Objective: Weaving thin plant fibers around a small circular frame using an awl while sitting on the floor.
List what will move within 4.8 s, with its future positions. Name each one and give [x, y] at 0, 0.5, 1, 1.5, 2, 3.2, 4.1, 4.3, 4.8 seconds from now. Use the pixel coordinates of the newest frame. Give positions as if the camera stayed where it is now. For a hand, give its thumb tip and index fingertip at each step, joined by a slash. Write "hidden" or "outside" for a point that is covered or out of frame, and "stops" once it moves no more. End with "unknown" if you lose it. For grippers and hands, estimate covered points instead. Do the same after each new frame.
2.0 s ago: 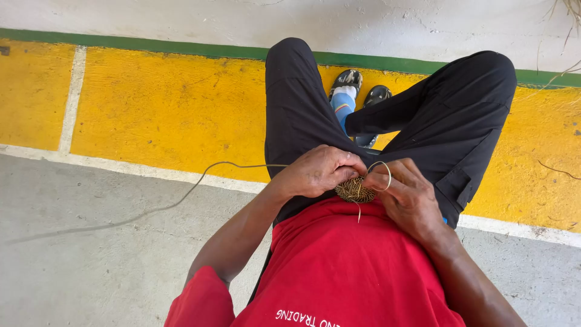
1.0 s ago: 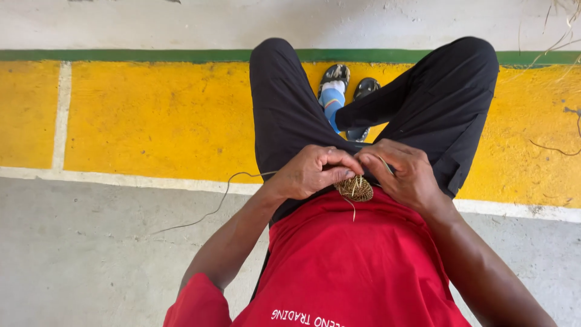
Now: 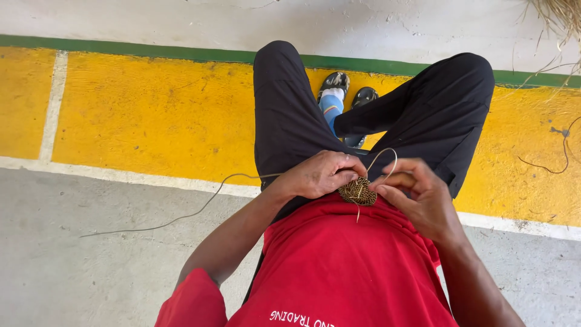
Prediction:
small round woven fiber disc: [358, 191] [358, 191] [357, 191] [357, 192] [375, 203] [370, 217] [382, 156] [369, 155] [369, 168]
pale weaving fiber strand: [389, 150] [390, 156] [388, 165] [386, 168] [375, 179] [388, 180] [373, 135] [406, 191] [417, 147]
left hand: [358, 177]/[365, 174] [361, 175]/[368, 172] [361, 176]/[369, 173] [362, 176]/[370, 172] [366, 181]/[378, 178] [368, 200]/[380, 198] [365, 163]/[372, 151] [359, 169]/[352, 160] [354, 174]/[355, 159]
right hand: [385, 187]/[389, 174] [374, 186]/[376, 178] [368, 186]/[370, 178] [367, 184]/[370, 179] [380, 181]/[376, 175] [388, 170]/[384, 176] [386, 168]/[393, 148] [384, 165]/[390, 157] [383, 176]/[383, 165]

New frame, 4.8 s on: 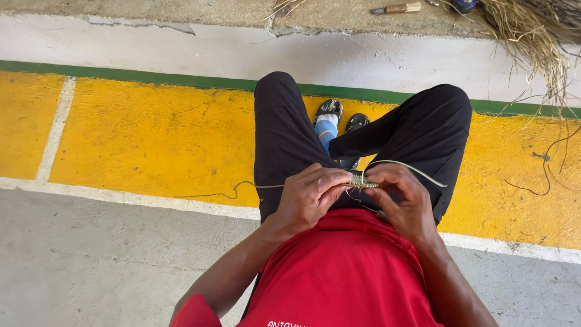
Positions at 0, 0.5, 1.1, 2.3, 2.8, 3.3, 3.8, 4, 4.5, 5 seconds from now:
small round woven fiber disc: [360, 183] [361, 186] [365, 199] [357, 211] [348, 198] [342, 210] [341, 204] [342, 204] [352, 206] [349, 200]
pale weaving fiber strand: [404, 164] [404, 141] [402, 150] [396, 156] [388, 151] [357, 156] [357, 155] [366, 159] [377, 158] [378, 173]
left hand: [347, 189]/[348, 174] [334, 198]/[335, 184] [329, 205]/[331, 199] [349, 190]/[325, 179] [327, 182]/[309, 176] [335, 196]/[336, 200] [339, 189]/[343, 190] [337, 188]/[342, 190] [352, 194]/[354, 191] [349, 184]/[355, 182]
right hand: [373, 192]/[374, 181] [379, 192]/[379, 184] [380, 210]/[373, 204] [371, 217]/[362, 196] [368, 208]/[375, 189] [360, 212]/[351, 204] [358, 202]/[366, 188] [357, 204]/[366, 193] [359, 178]/[360, 192] [420, 177]/[410, 171]

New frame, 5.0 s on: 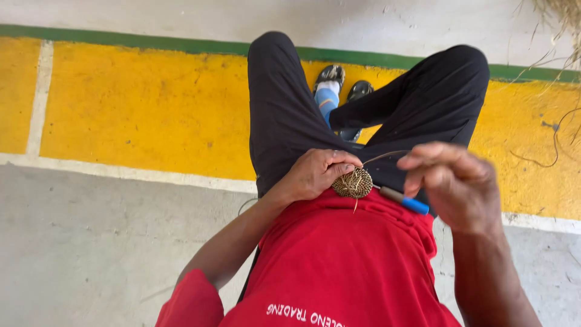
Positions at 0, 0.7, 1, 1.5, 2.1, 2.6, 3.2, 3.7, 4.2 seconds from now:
small round woven fiber disc: [352, 183] [349, 188] [349, 188] [345, 192] [352, 190] [359, 189] [368, 185] [360, 189] [351, 209]
pale weaving fiber strand: [386, 154] [391, 164] [390, 165] [380, 173] [377, 171] [373, 160] [379, 161] [373, 164] [376, 167]
left hand: [353, 165]/[359, 164] [352, 173]/[361, 168] [353, 175]/[362, 168] [348, 176]/[356, 171] [352, 178]/[348, 174] [360, 178]/[359, 174] [365, 168]/[365, 167] [358, 173]/[358, 170] [356, 194]/[355, 196]
right hand: [432, 160]/[421, 153] [364, 185]/[369, 179] [361, 186]/[366, 179] [357, 184]/[360, 180] [373, 162]/[369, 160] [380, 149]/[379, 150] [378, 150]/[373, 159] [370, 153]/[359, 156] [396, 129]/[394, 156]

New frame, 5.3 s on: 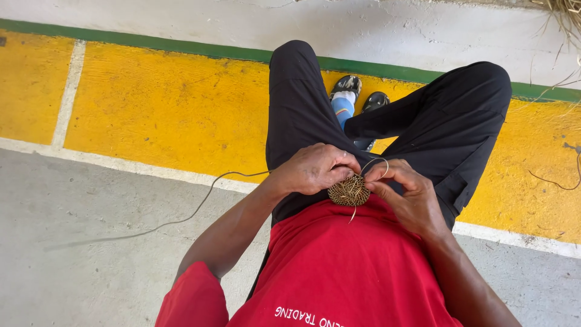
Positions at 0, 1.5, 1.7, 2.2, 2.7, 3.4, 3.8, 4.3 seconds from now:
small round woven fiber disc: [349, 190] [345, 180] [353, 159] [364, 147] [367, 150] [359, 146] [356, 149] [362, 153]
awl with blue and wooden handle: hidden [412, 203] [409, 194] [385, 175] [386, 192] [386, 173] [383, 171] [385, 176]
pale weaving fiber strand: [379, 160] [366, 145] [378, 134] [395, 136] [401, 161] [405, 139] [414, 138] [413, 146]
left hand: [350, 173]/[358, 172] [348, 173]/[338, 169] [352, 155]/[344, 148] [365, 154]/[358, 144] [358, 160]/[357, 150] [360, 153]/[356, 128] [359, 155]/[356, 132] [363, 162]/[365, 148]
right hand: [371, 184]/[369, 178] [404, 214]/[413, 197] [403, 203]/[410, 188] [382, 179]/[381, 158] [386, 177]/[370, 163] [374, 174]/[374, 151] [383, 175]/[378, 153] [379, 179]/[380, 159]

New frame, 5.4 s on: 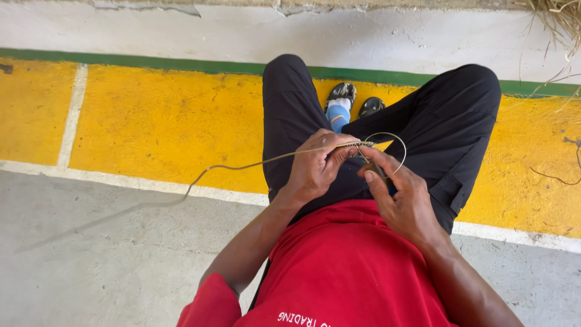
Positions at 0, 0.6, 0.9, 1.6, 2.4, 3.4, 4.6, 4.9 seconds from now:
pale weaving fiber strand: [398, 137] [405, 127] [404, 140] [409, 138] [411, 139] [401, 131] [409, 136] [403, 143]

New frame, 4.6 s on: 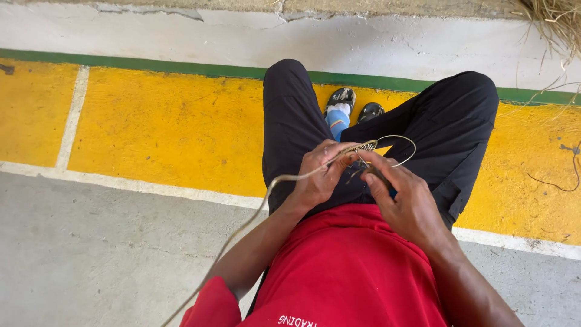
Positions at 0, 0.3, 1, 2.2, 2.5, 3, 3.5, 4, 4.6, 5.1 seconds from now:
small round woven fiber disc: [358, 149] [354, 155] [343, 149] [339, 204] [339, 205] [340, 205] [340, 205] [346, 212] [347, 211] [352, 212]
awl with blue and wooden handle: [377, 174] [374, 177] [389, 219] hidden hidden hidden [414, 205] [414, 205] [414, 205] hidden
pale weaving fiber strand: [409, 140] [403, 147] [392, 120] [361, 182] [363, 181] [370, 174] [364, 186] [368, 202] [361, 223] [373, 211]
left hand: [352, 155]/[357, 142] [356, 163]/[359, 148] [337, 145]/[342, 139] [340, 186]/[341, 189] [339, 193]/[351, 191] [341, 192]/[353, 190] [342, 192]/[353, 186] [341, 208]/[343, 199] [341, 212]/[341, 206] [346, 208]/[351, 199]
right hand: [367, 177]/[364, 150] [365, 182]/[363, 160] [396, 228]/[392, 211] [369, 173]/[365, 166] [397, 210]/[384, 183] [365, 198]/[364, 188] [354, 201]/[355, 193] [358, 218]/[355, 212] [359, 216]/[359, 208] [371, 196]/[360, 198]

